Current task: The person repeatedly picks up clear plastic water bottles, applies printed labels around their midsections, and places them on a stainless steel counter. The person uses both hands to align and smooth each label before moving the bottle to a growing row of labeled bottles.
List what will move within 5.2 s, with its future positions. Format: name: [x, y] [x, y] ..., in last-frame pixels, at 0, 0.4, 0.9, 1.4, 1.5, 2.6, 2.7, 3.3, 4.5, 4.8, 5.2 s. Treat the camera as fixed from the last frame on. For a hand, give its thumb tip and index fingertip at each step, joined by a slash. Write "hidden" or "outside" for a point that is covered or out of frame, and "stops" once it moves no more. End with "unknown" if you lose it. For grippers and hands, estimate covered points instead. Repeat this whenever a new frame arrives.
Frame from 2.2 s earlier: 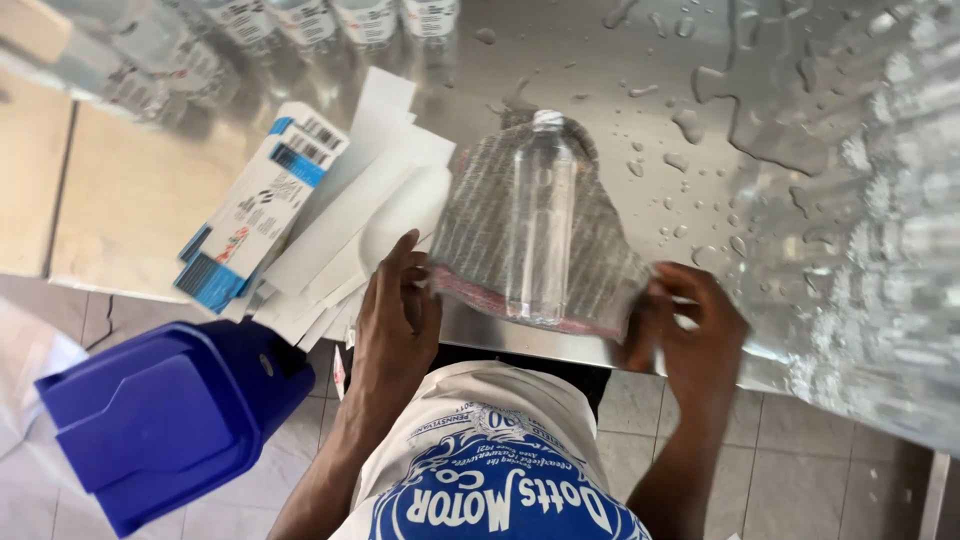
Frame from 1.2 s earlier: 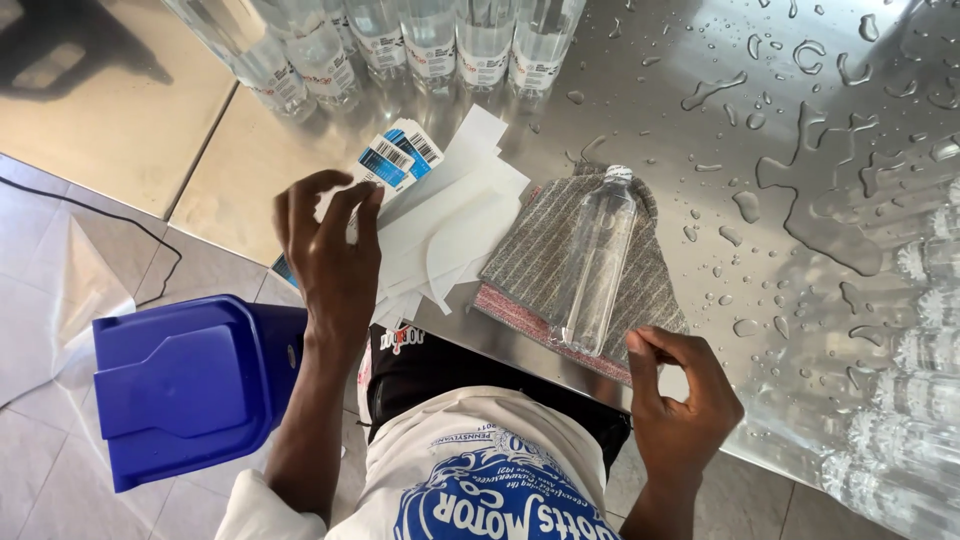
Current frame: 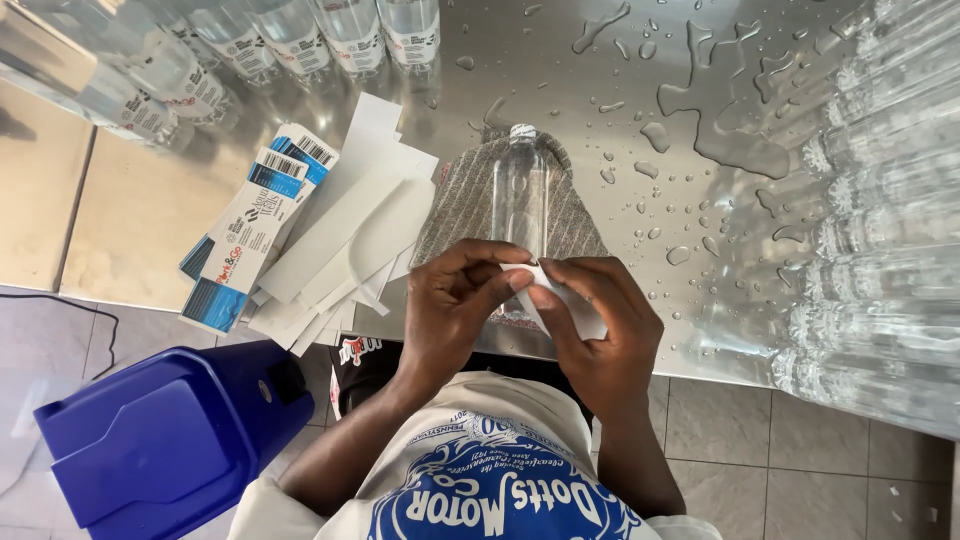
blue and white printed label: [555, 297] [550, 301] [511, 271] [669, 311] [613, 315] [548, 296] [561, 281] [560, 264] [466, 285] [498, 286] [542, 288]
white backing paper strip: hidden hidden hidden [590, 355] [551, 334] [506, 270] [504, 261] [417, 238] [346, 207] stops
left hand: [526, 279]/[524, 258] [524, 273]/[534, 257] [487, 247]/[458, 203] [547, 357]/[560, 339] [557, 367]/[566, 315] [468, 268]/[496, 230] [448, 248]/[484, 215] [371, 214]/[416, 173] [420, 281]/[445, 260] [450, 277]/[463, 252] [510, 293]/[504, 257]
right hand: [531, 287]/[547, 264] [577, 275]/[582, 270] [595, 294]/[604, 253] [708, 356]/[730, 346] [631, 356]/[651, 352] [584, 312]/[584, 287] [603, 298]/[604, 277] [646, 288]/[649, 258] [533, 370]/[506, 364] [634, 310]/[616, 305] [562, 352]/[565, 324]

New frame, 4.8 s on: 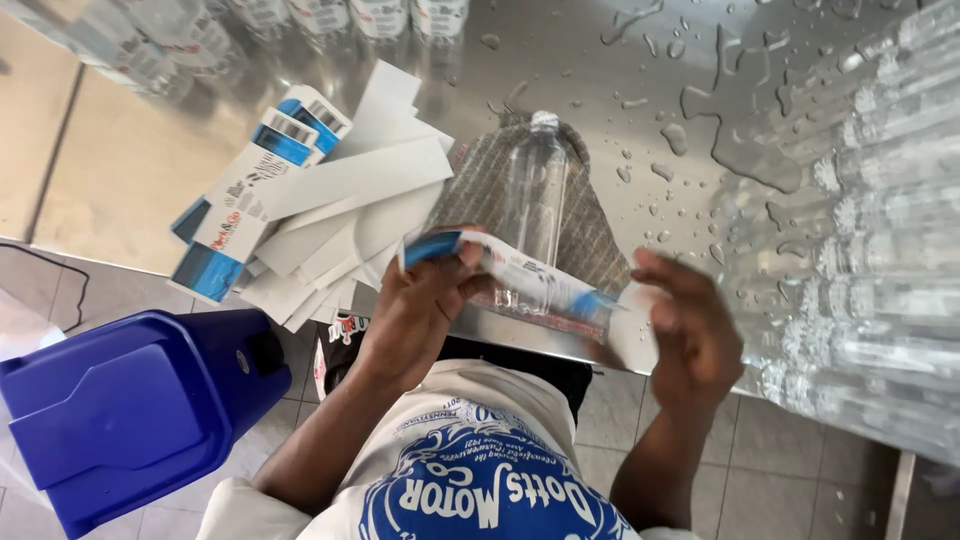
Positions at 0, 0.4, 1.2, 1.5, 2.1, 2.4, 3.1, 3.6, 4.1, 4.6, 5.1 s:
clear plastic water bottle: [534, 213] [534, 213] [534, 213] [534, 213] [553, 201] [599, 188] [499, 240] [497, 260] [630, 295] [707, 327] [558, 393]
blue and white printed label: [522, 274] [563, 282] [543, 273] [540, 275] [543, 266] [588, 282] [572, 263] [569, 303] [579, 269] [588, 236] [536, 266]
left hand: [471, 261]/[485, 236] [531, 283]/[526, 245] [512, 267]/[465, 217] [509, 269]/[466, 221] [512, 265]/[472, 219] [499, 289]/[460, 215] [533, 247]/[486, 171] [544, 293]/[514, 199] [645, 367]/[673, 210] [578, 300]/[587, 285] [525, 315]/[524, 282]
right hand: [656, 310]/[636, 304] [577, 347]/[579, 319] [573, 262]/[578, 265] [572, 265]/[577, 263] [520, 296]/[571, 266] [570, 329]/[651, 269] [525, 324]/[577, 264] [555, 340]/[551, 241] [584, 326]/[644, 253] [658, 345]/[804, 311] [581, 417]/[602, 421]

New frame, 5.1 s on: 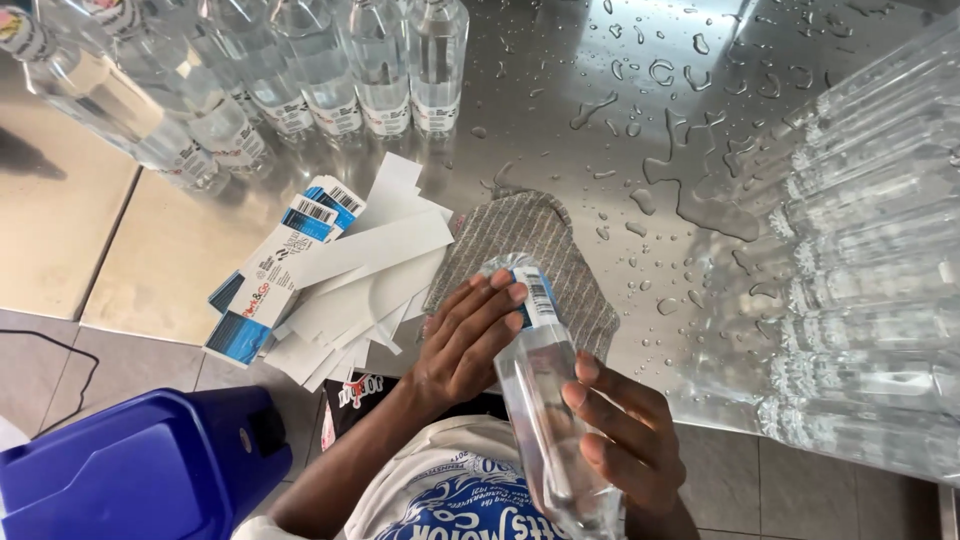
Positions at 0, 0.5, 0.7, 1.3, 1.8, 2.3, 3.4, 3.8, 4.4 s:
clear plastic water bottle: [549, 405] [585, 293] [552, 92] outside hidden hidden hidden hidden hidden
clear plastic water bottle: hidden hidden hidden hidden hidden [800, 208] [532, 278] stops
gray striped cloth: [522, 262] [522, 262] [522, 262] [522, 262] [522, 262] [522, 262] [522, 262] [546, 266] [537, 257]
blue and white printed label: [525, 305] [515, 251] [518, 141] hidden hidden hidden hidden hidden hidden
left hand: [519, 349]/[515, 319] [502, 288]/[463, 216] [500, 307]/[483, 267] [475, 317]/[468, 293] [475, 309]/[468, 288] [513, 311]/[515, 287] [474, 293]/[445, 274] [496, 288]/[484, 282] [495, 297]/[508, 280]
right hand: [575, 440]/[592, 437] [560, 310]/[600, 240] [525, 114]/[573, 45] outside [882, 27]/[916, 41] [823, 173]/outside [542, 241]/[556, 220] [586, 309]/[591, 289] [552, 293]/[558, 267]

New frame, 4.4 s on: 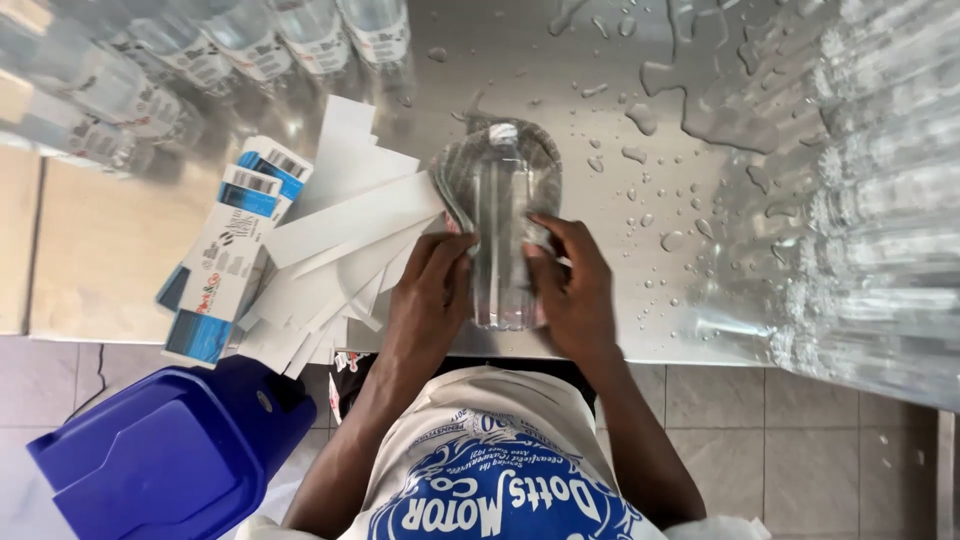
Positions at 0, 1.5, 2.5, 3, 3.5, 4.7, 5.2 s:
blue and white printed label: [222, 266] [378, 233] [522, 294] [547, 307] [485, 306] [536, 287] [675, 223]
white backing paper strip: hidden hidden hidden hidden hidden [460, 285] [277, 220]
left hand: [464, 261]/[477, 239] [342, 287]/[344, 297] [500, 295]/[494, 268] [497, 298]/[511, 277] [450, 279]/[402, 230] [402, 286]/[461, 262] [215, 263]/[108, 273]
right hand: [529, 248]/[533, 216] [451, 296]/[462, 232] [513, 306]/[525, 270] [582, 293]/[589, 278] [584, 322]/[584, 285] [579, 295]/[576, 282] [743, 249]/[737, 233]

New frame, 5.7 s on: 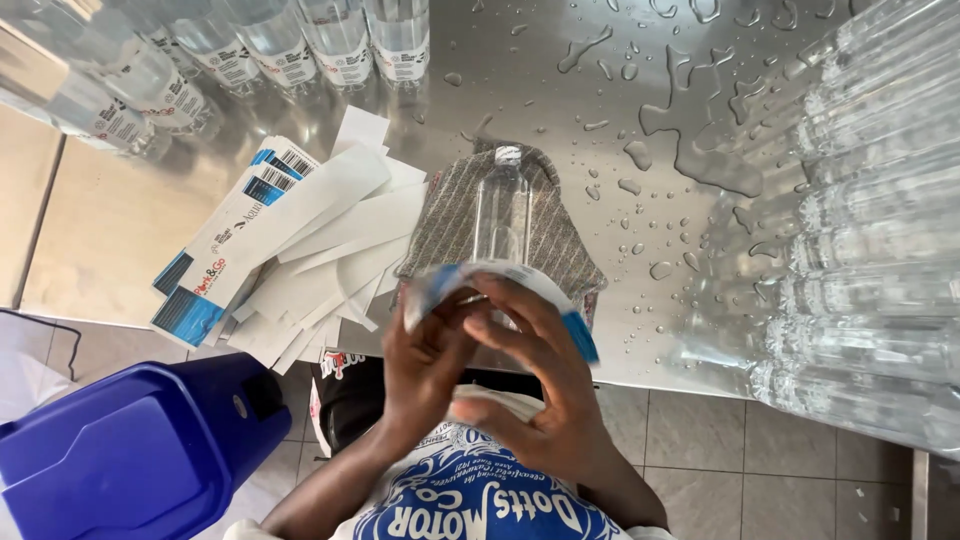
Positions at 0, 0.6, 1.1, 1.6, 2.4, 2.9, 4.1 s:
clear plastic water bottle: [502, 233] [502, 233] [502, 233] [502, 233] [502, 233] [502, 233] [523, 236]
blue and white printed label: [502, 282] [501, 296] [562, 320] [512, 305] [508, 296] [507, 296] [519, 306]
left hand: [479, 322]/[463, 340] [479, 299]/[471, 273] [454, 293]/[468, 250] [477, 314]/[462, 319] [480, 297]/[465, 283] [476, 295]/[471, 269] [511, 305]/[498, 308]
right hand: [466, 397]/[479, 324] [618, 341]/[576, 295] [591, 304]/[601, 293] [554, 309]/[564, 303] [532, 296]/[545, 288] [531, 292]/[547, 281] [527, 345]/[582, 286]

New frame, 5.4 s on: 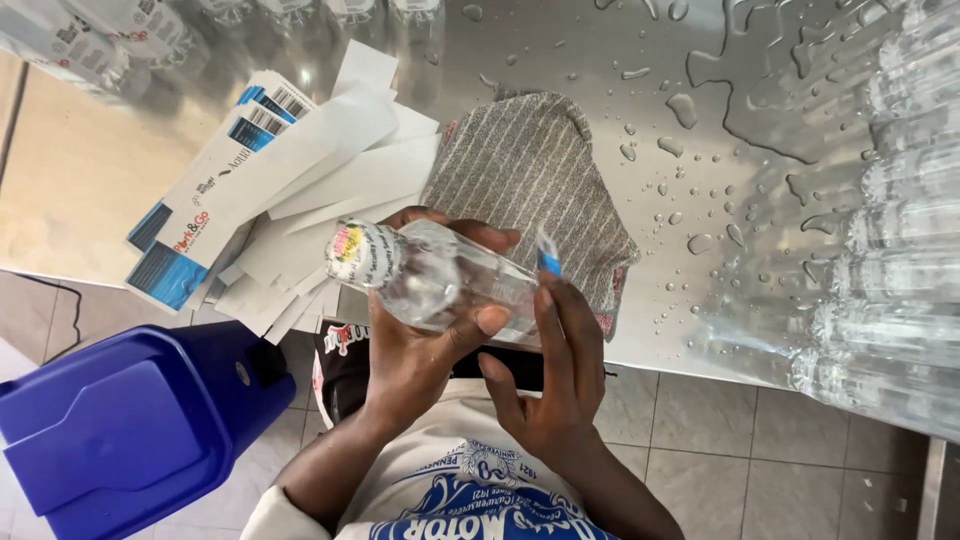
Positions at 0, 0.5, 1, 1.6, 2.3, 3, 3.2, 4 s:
clear plastic water bottle: [447, 280] [473, 305] [757, 327] [587, 379] outside outside outside outside
blue and white printed label: [543, 285] [532, 366] [609, 264] [532, 315] outside hidden hidden hidden
group of labeled water bottles: [195, 30] [195, 30] [195, 30] [195, 30] [195, 30] outside outside outside
left hand: [498, 311]/[469, 235] [517, 365]/[512, 241] [588, 382]/[587, 357] [533, 325]/[523, 275] [172, 115]/outside [129, 7]/outside outside [153, 46]/outside
right hand: [491, 356]/[542, 298] [526, 396]/[535, 272] [630, 346]/[701, 272] [542, 341]/[554, 288] [433, 22]/outside [380, 13]/outside [324, 22]/outside [254, 40]/outside

